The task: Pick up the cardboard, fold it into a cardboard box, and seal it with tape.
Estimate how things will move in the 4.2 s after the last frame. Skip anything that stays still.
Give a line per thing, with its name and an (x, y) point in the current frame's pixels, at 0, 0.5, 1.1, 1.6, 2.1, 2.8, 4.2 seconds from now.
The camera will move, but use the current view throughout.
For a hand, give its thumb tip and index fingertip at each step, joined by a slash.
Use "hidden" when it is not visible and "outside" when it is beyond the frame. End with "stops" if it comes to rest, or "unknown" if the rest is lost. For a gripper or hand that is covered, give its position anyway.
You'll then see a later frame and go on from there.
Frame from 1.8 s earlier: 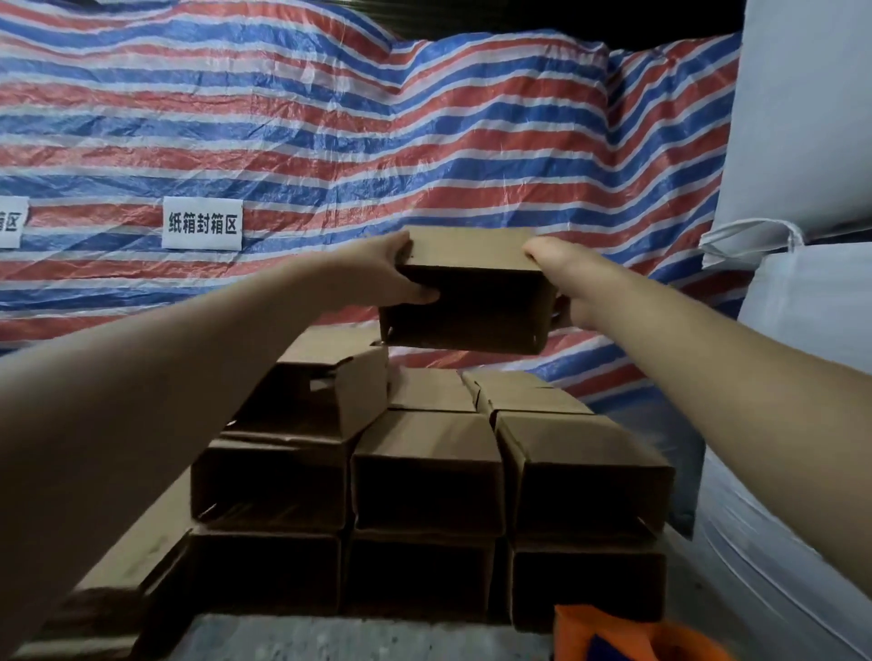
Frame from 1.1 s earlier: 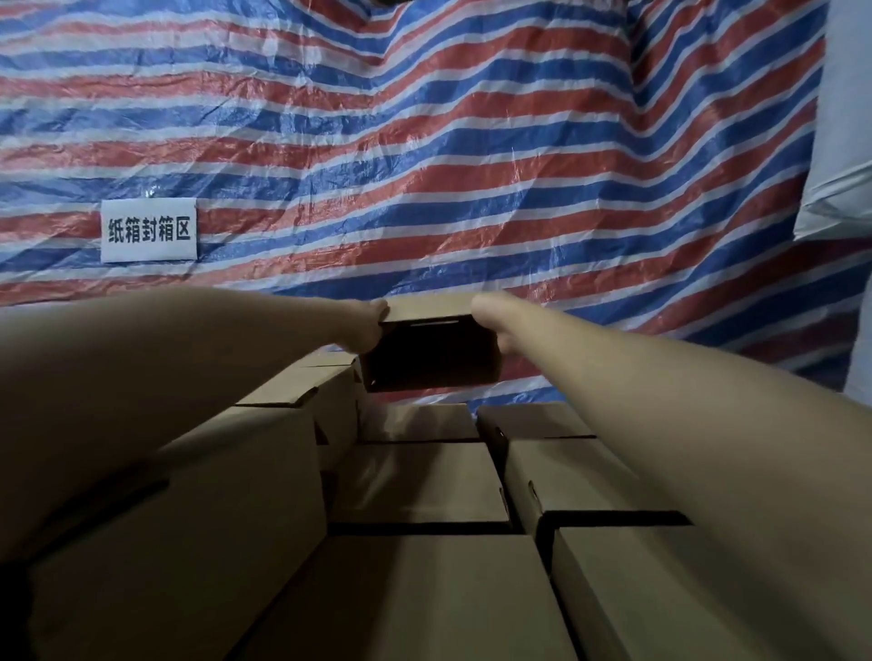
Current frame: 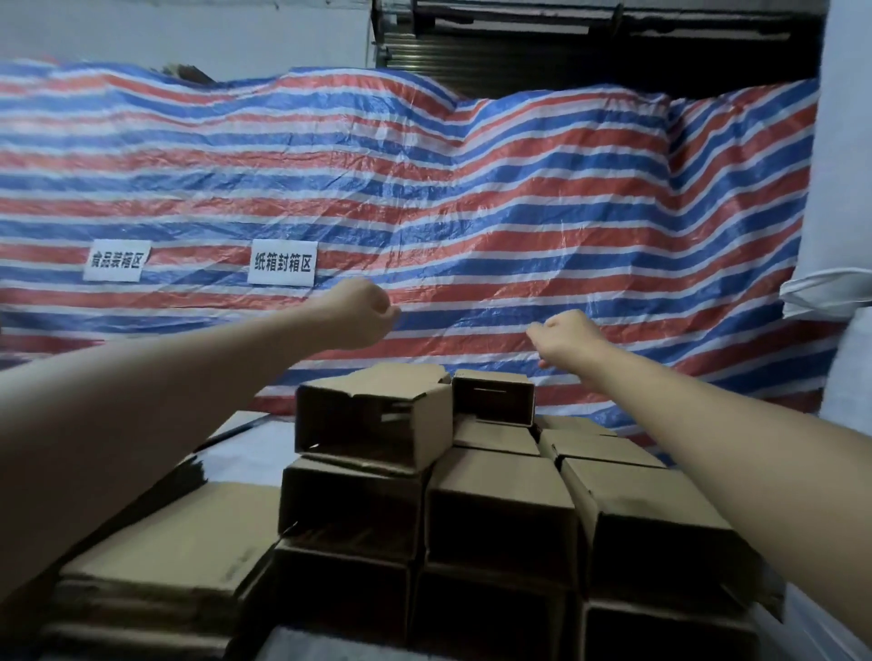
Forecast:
brown cardboard box: (184, 534) (184, 534) (199, 533) (237, 430) (343, 256) (478, 402) (483, 640)
left hand: (397, 303)/(369, 326) (248, 403)/(228, 426) (252, 607)/(240, 552) (193, 467)/(206, 460) (267, 213)/(301, 200) (354, 272)/(370, 287) (408, 522)/(420, 529)
right hand: (534, 329)/(550, 344) (497, 321)/(496, 353) (433, 412)/(435, 444) (433, 393)/(432, 426) (501, 202)/(480, 244) (629, 249)/(604, 299) (618, 534)/(589, 560)

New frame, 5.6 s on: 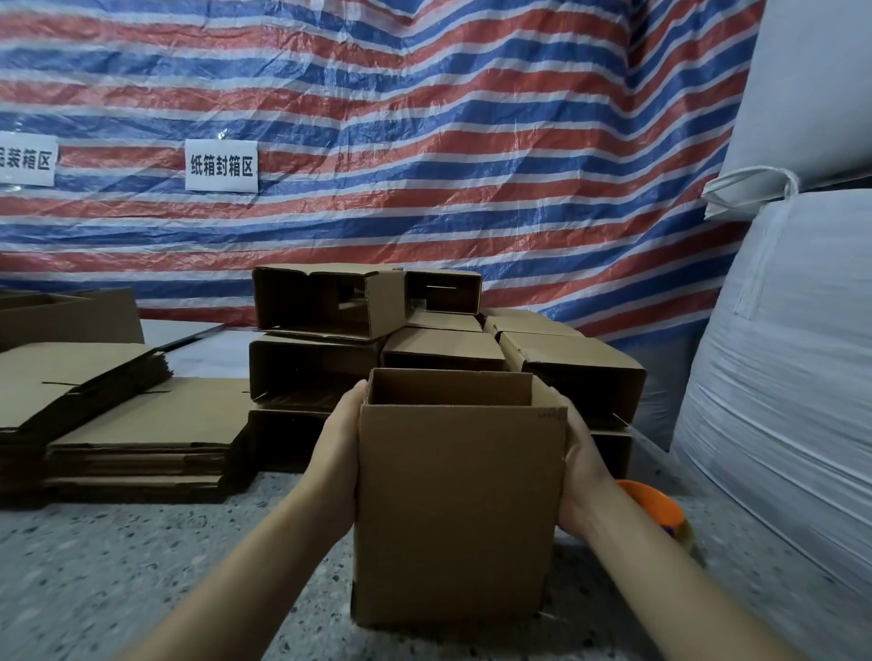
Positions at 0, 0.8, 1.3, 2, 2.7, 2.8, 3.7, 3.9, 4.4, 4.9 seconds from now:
brown cardboard box: (459, 497) (459, 498) (457, 499) (460, 502) (461, 507) (460, 507) (462, 524) stops
orange and blue tape dispenser: (651, 514) (651, 514) (651, 514) (651, 514) (651, 514) (651, 514) (651, 514) (651, 514) (611, 507) (574, 337)
left hand: (371, 376)/(405, 397) (398, 421)/(405, 404) (400, 423)/(400, 412) (385, 390)/(411, 410) (382, 415)/(362, 363) (386, 414)/(373, 365) (524, 467)/(508, 404) (512, 467)/(504, 404) (503, 469)/(504, 407) (502, 474)/(501, 408)
right hand: (558, 386)/(509, 420) (556, 398)/(507, 425) (517, 415)/(525, 390) (562, 399)/(491, 411) (524, 431)/(532, 375) (523, 432)/(527, 371) (533, 425)/(519, 426) (550, 416)/(526, 410) (575, 517)/(610, 522) (574, 273)/(559, 318)

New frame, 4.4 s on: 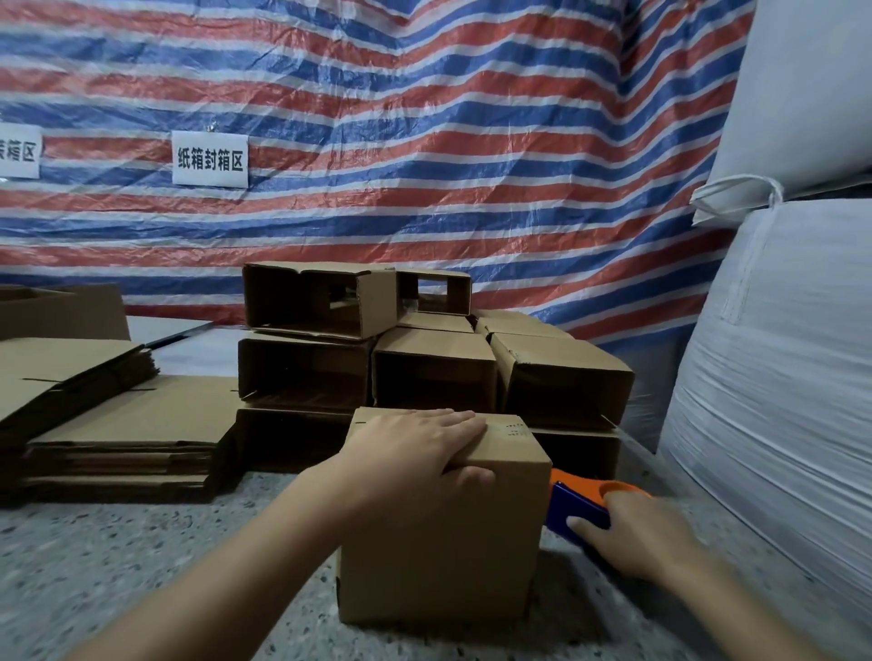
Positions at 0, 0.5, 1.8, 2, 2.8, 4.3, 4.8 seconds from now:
orange and blue tape dispenser: (599, 507) (565, 335) (523, 369) (517, 375) (485, 380) (582, 387) (587, 416)
right hand: (564, 517)/(599, 523) (567, 271)/(551, 318) unknown

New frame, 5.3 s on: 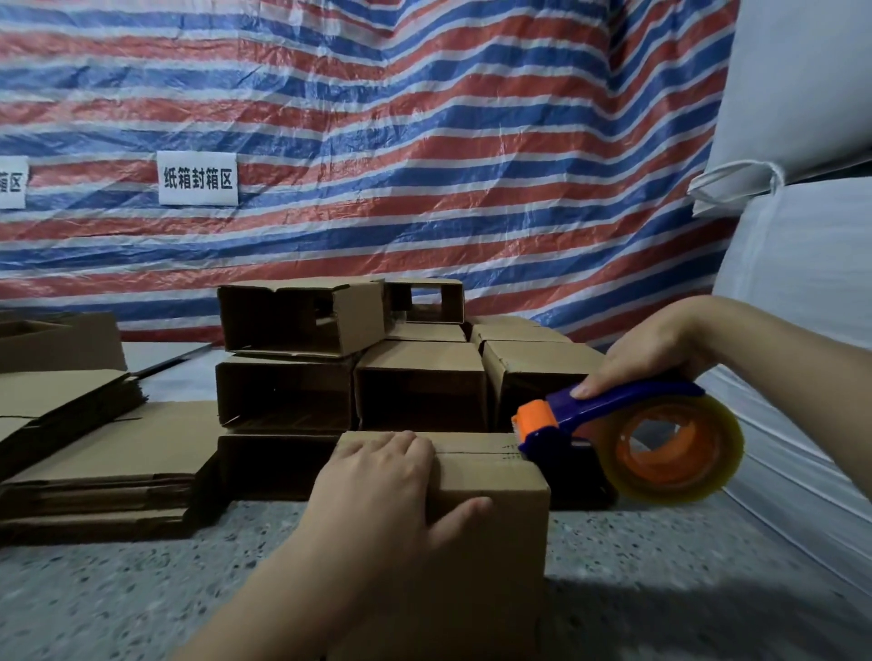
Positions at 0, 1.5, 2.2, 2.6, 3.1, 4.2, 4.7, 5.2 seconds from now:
brown cardboard box: (443, 542) (426, 535) (425, 536) (437, 540) (416, 505) (449, 216) (438, 253) (427, 274)
orange and blue tape dispenser: (636, 439) (594, 540) (639, 539) stops
left hand: (495, 502)/(440, 452) (556, 503)/(535, 426) (546, 473)/(520, 410) (372, 430)/(355, 376) (332, 399)/(339, 418) (422, 185)/(382, 142) (406, 231)/(404, 231) (400, 250)/(402, 249)
right hand: (572, 407)/(596, 418) (548, 467)/(579, 503) (527, 436)/(483, 438) (549, 428)/(516, 408) (509, 385)/(466, 429) (541, 164)/(509, 193) (480, 228)/(469, 240) (471, 254)/(465, 272)

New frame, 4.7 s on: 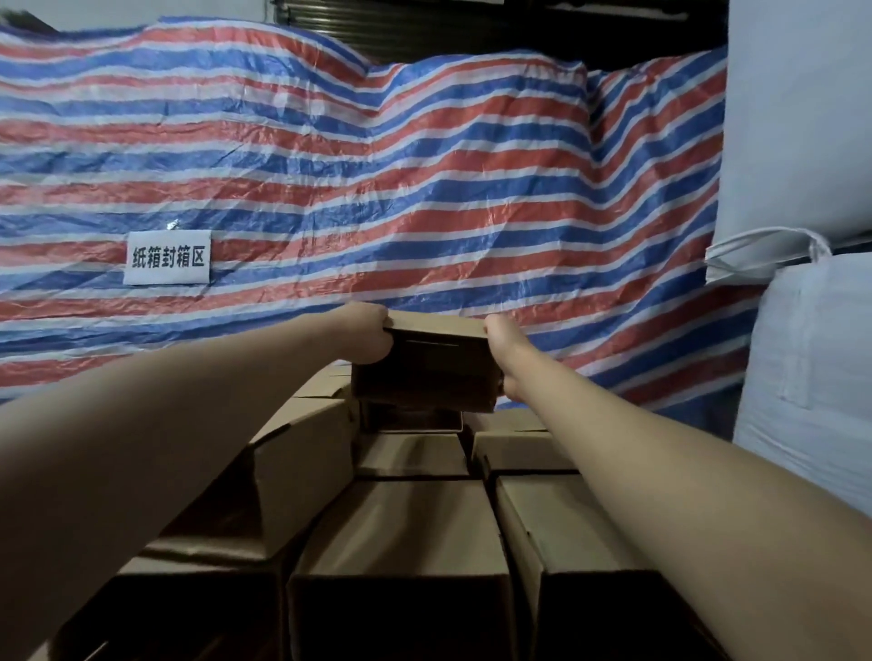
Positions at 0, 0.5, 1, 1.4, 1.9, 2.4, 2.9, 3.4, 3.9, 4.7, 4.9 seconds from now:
brown cardboard box: (429, 361) (415, 381) (412, 411) (410, 410) (405, 428) stops
left hand: (385, 334)/(383, 332) (378, 354)/(381, 350) (383, 399)/(365, 366) (349, 390)/(333, 378) (149, 410)/(153, 416) outside outside outside outside unknown
right hand: (483, 327)/(469, 343) (471, 353)/(464, 372) (452, 366)/(465, 384) (460, 368)/(484, 376) (429, 390)/(449, 435) (340, 463)/(337, 499) (222, 604)/(224, 640) (198, 614)/(194, 659) (209, 582)/(209, 623) outside/(474, 153) (592, 59)/(515, 190)

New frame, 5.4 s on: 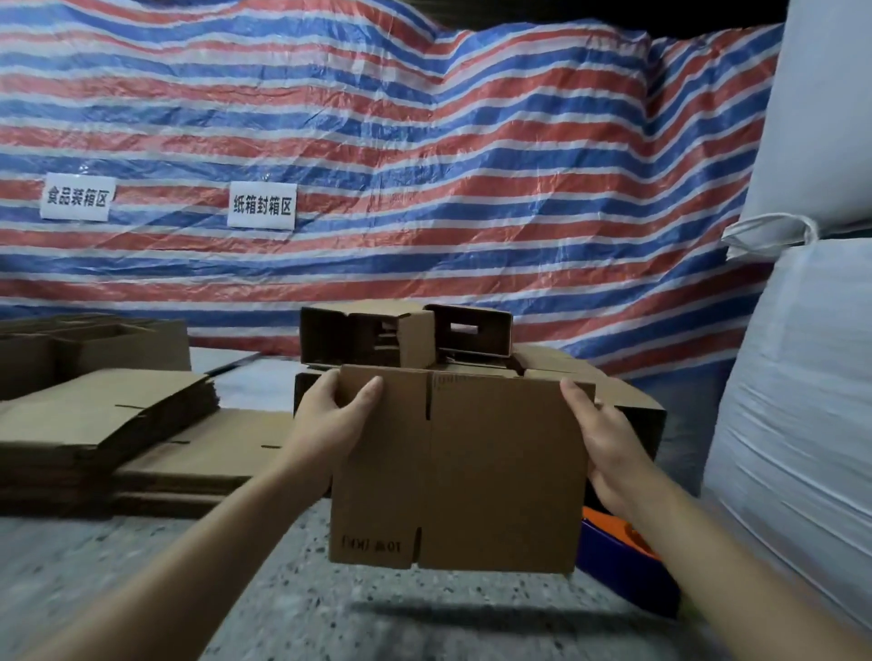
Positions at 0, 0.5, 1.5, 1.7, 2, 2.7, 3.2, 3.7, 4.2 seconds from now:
brown cardboard box: (461, 470) (456, 509) (466, 531) (469, 527) (464, 526) stops
left hand: (379, 371)/(374, 375) (369, 413)/(365, 415) (388, 410)/(408, 401) (393, 403)/(415, 435) (391, 400)/(415, 429) (394, 429)/(420, 455) (411, 443)/(418, 438) (411, 448)/(420, 421) (408, 457)/(420, 464)
right hand: (561, 379)/(537, 398) (591, 395)/(526, 438) (563, 420)/(523, 433) (596, 431)/(538, 446) (554, 422)/(502, 448) (559, 436)/(512, 462) (559, 438)/(515, 463) (560, 429)/(503, 448) (515, 458)/(505, 469)

